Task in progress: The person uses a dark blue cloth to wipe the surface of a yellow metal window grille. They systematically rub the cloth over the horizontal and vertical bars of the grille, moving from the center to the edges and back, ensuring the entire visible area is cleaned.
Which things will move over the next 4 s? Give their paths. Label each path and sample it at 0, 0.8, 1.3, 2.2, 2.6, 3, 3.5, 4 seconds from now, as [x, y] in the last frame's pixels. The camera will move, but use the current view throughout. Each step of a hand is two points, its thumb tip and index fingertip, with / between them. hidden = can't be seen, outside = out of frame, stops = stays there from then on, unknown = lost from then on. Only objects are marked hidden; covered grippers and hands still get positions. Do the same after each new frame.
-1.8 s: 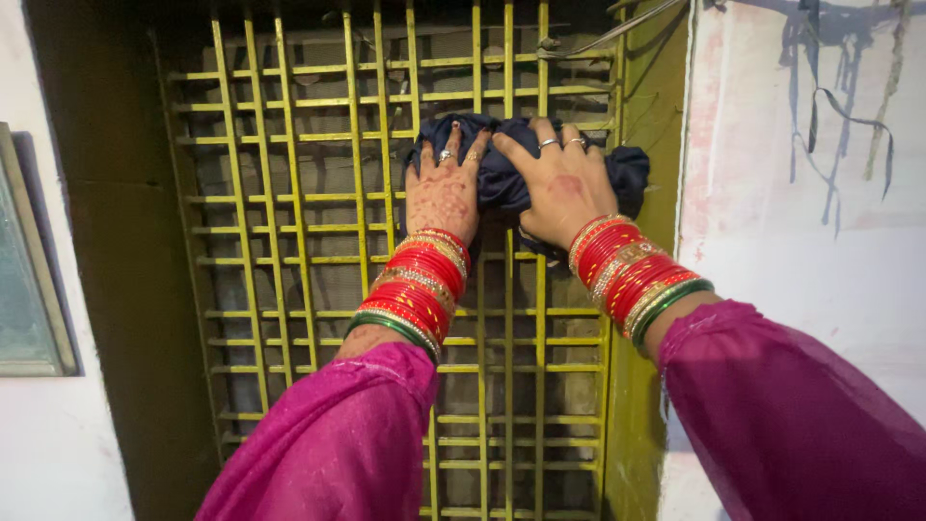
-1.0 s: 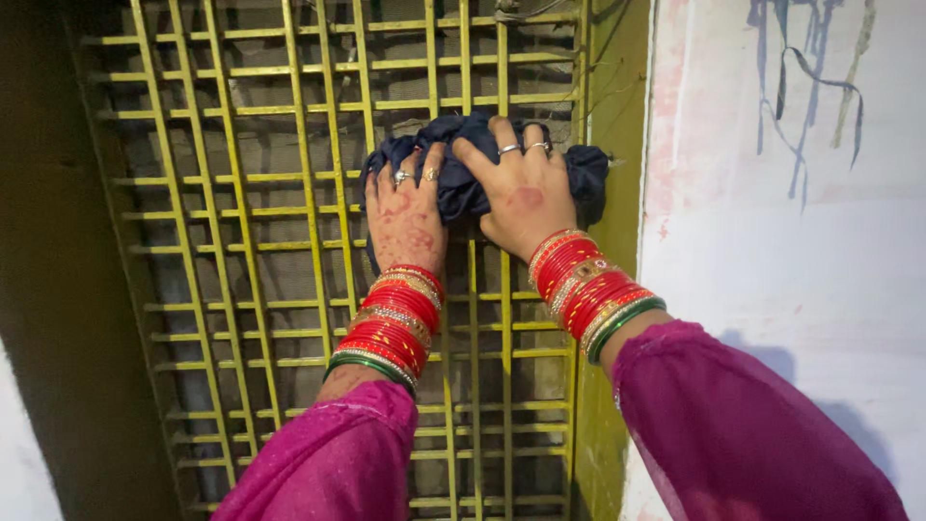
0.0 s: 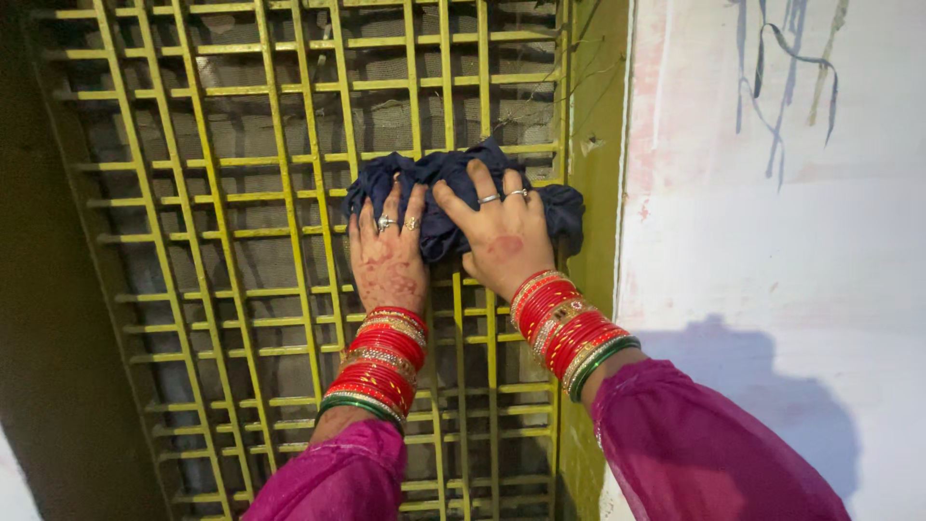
dark blue cloth: [453, 208] [451, 218] [452, 181] [389, 210] [443, 242] [452, 247] [455, 289] [453, 324]
left hand: [406, 238]/[416, 183] [405, 257]/[415, 201] [400, 225]/[405, 177] [325, 241]/[333, 176] [419, 284]/[410, 203] [432, 274]/[420, 207] [434, 315]/[428, 255] [421, 357]/[427, 296]
right hand: [473, 255]/[439, 185] [467, 237]/[431, 203] [449, 195]/[428, 176] [414, 241]/[372, 175] [478, 276]/[435, 197] [473, 286]/[442, 209] [471, 329]/[448, 259] [473, 371]/[451, 300]

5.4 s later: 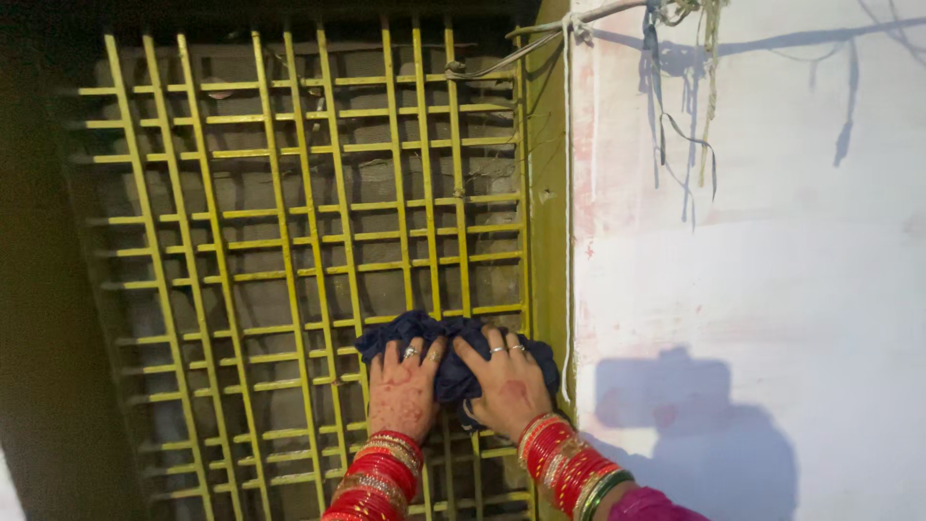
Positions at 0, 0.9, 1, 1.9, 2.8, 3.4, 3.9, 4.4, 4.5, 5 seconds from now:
dark blue cloth: [454, 363] [427, 301] [427, 309] [437, 266] [435, 295] [429, 295] stops
left hand: [429, 394]/[439, 336] [395, 333]/[402, 264] [395, 340]/[402, 270] [410, 292]/[404, 228] [420, 324]/[403, 264] [405, 303]/[382, 244] [399, 315]/[392, 257] [398, 312]/[392, 255] [392, 314]/[395, 258] [391, 305]/[393, 249]
right hand: [473, 397]/[458, 336] [448, 333]/[415, 266] [448, 342]/[418, 276] [464, 287]/[432, 228] [452, 326]/[432, 269] [446, 304]/[426, 244] [449, 306]/[424, 256] [447, 302]/[426, 253] [451, 305]/[427, 259] [447, 300]/[423, 253]

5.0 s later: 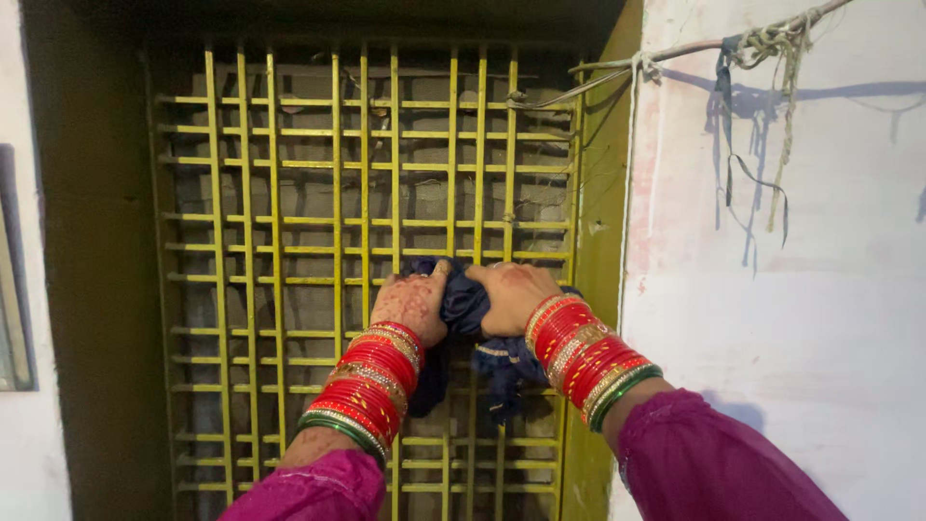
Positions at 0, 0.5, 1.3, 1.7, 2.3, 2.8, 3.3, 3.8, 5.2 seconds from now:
dark blue cloth: [467, 317] [472, 318] [469, 344] [465, 359] [468, 355] [467, 356] [478, 317] [478, 323] [477, 355]
left hand: [434, 320]/[441, 265] [437, 324]/[444, 270] [441, 352]/[437, 296] [443, 362]/[427, 297] [443, 378]/[455, 305] [438, 364]/[441, 314] [460, 327]/[450, 268] [461, 337]/[448, 274] [455, 368]/[454, 305]
right hand: [491, 320]/[471, 272] [491, 322]/[474, 276] [489, 352]/[473, 295] [481, 377]/[474, 313] [488, 358]/[473, 313] [484, 364]/[468, 317] [492, 315]/[473, 271] [493, 314]/[474, 272] [492, 363]/[478, 310]

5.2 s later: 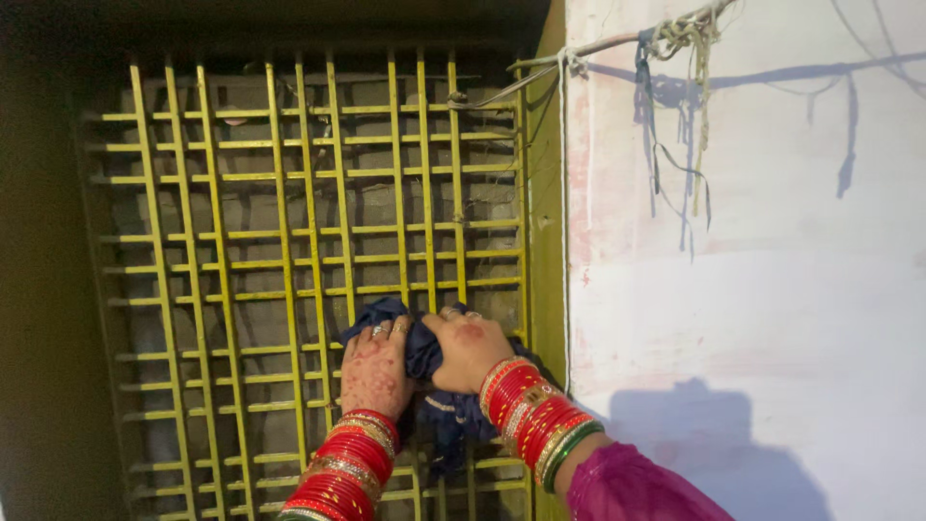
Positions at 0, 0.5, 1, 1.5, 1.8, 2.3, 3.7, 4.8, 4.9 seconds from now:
dark blue cloth: [430, 362] [455, 354] [464, 330] [461, 338] [462, 339] [462, 354] [460, 366] [381, 198] [387, 196]
left hand: [409, 377]/[404, 314] [424, 374]/[438, 310] [444, 338]/[451, 275] [445, 348]/[449, 288] [452, 351]/[452, 293] [454, 370]/[450, 312] [443, 371]/[444, 323] [358, 221]/[343, 142] [368, 224]/[352, 149]
right hand: [444, 369]/[428, 317] [480, 367]/[459, 308] [490, 336]/[477, 276] [484, 350]/[470, 282] [483, 350]/[473, 286] [485, 363]/[467, 309] [477, 365]/[461, 318] [407, 206]/[378, 147] [412, 203]/[385, 143]

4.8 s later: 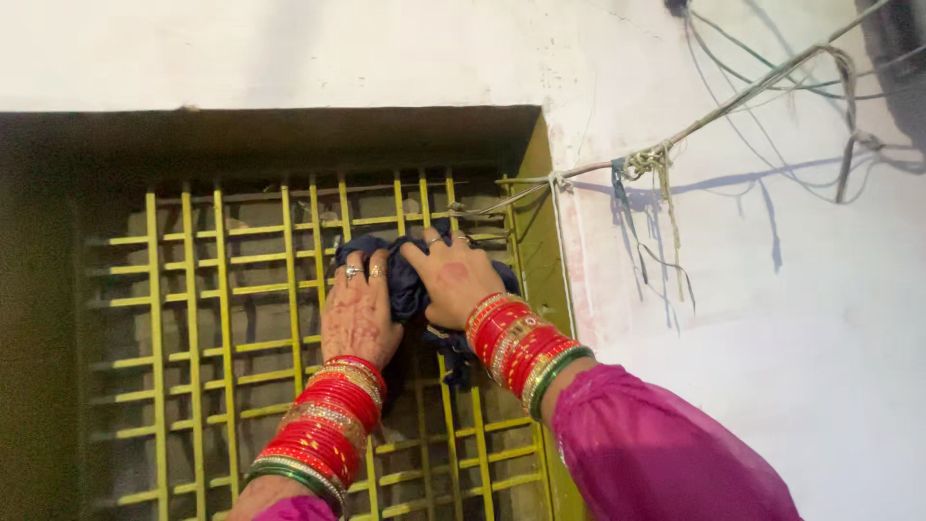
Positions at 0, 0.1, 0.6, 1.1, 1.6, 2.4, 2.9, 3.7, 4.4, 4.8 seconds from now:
dark blue cloth: [414, 295] [415, 292] [415, 299] [417, 302] [419, 302] [421, 304] [423, 302] [459, 289] [459, 295] [459, 308]
left hand: [391, 318]/[379, 248] [398, 319]/[381, 252] [410, 305]/[390, 248] [405, 308]/[393, 251] [404, 300]/[407, 247] [411, 301]/[408, 251] [412, 304]/[408, 252] [443, 306]/[440, 231] [452, 302]/[441, 246] [440, 317]/[439, 266]
right hand: [437, 300]/[410, 250] [439, 296]/[413, 245] [436, 301]/[409, 244] [434, 299]/[425, 255] [435, 287]/[426, 249] [440, 295]/[427, 254] [442, 296]/[430, 256] [476, 289]/[463, 232] [471, 284]/[460, 244] [476, 301]/[459, 252]

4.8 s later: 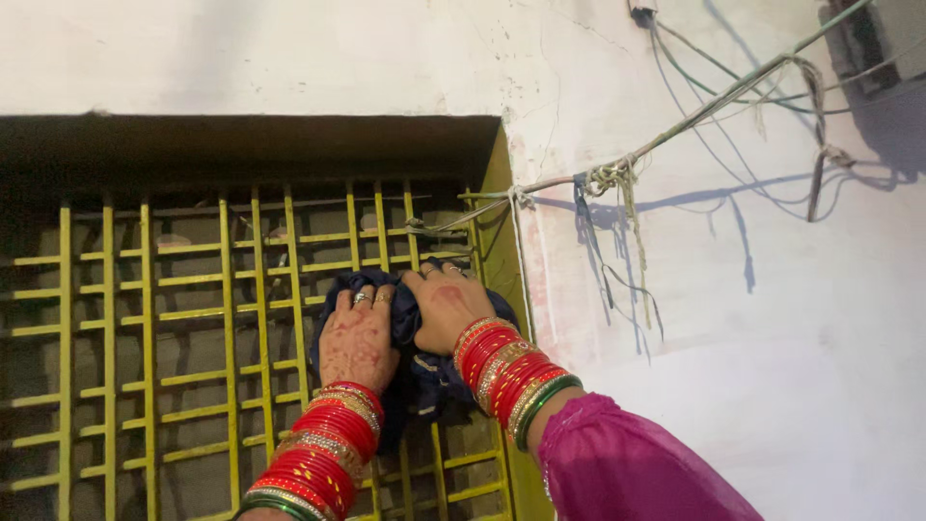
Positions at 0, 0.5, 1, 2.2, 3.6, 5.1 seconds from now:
dark blue cloth: [407, 339] [371, 235] [375, 265] [377, 314] [398, 387] [401, 407]
left hand: [385, 348]/[385, 292] [338, 247]/[335, 174] [352, 278]/[347, 219] [361, 346]/[347, 288] [354, 420]/[360, 370] [364, 442]/[358, 392]
right hand: [425, 331]/[407, 277] [397, 244]/[368, 177] [393, 271]/[369, 219] [400, 328]/[368, 279] [411, 433]/[382, 364] [413, 449]/[389, 391]

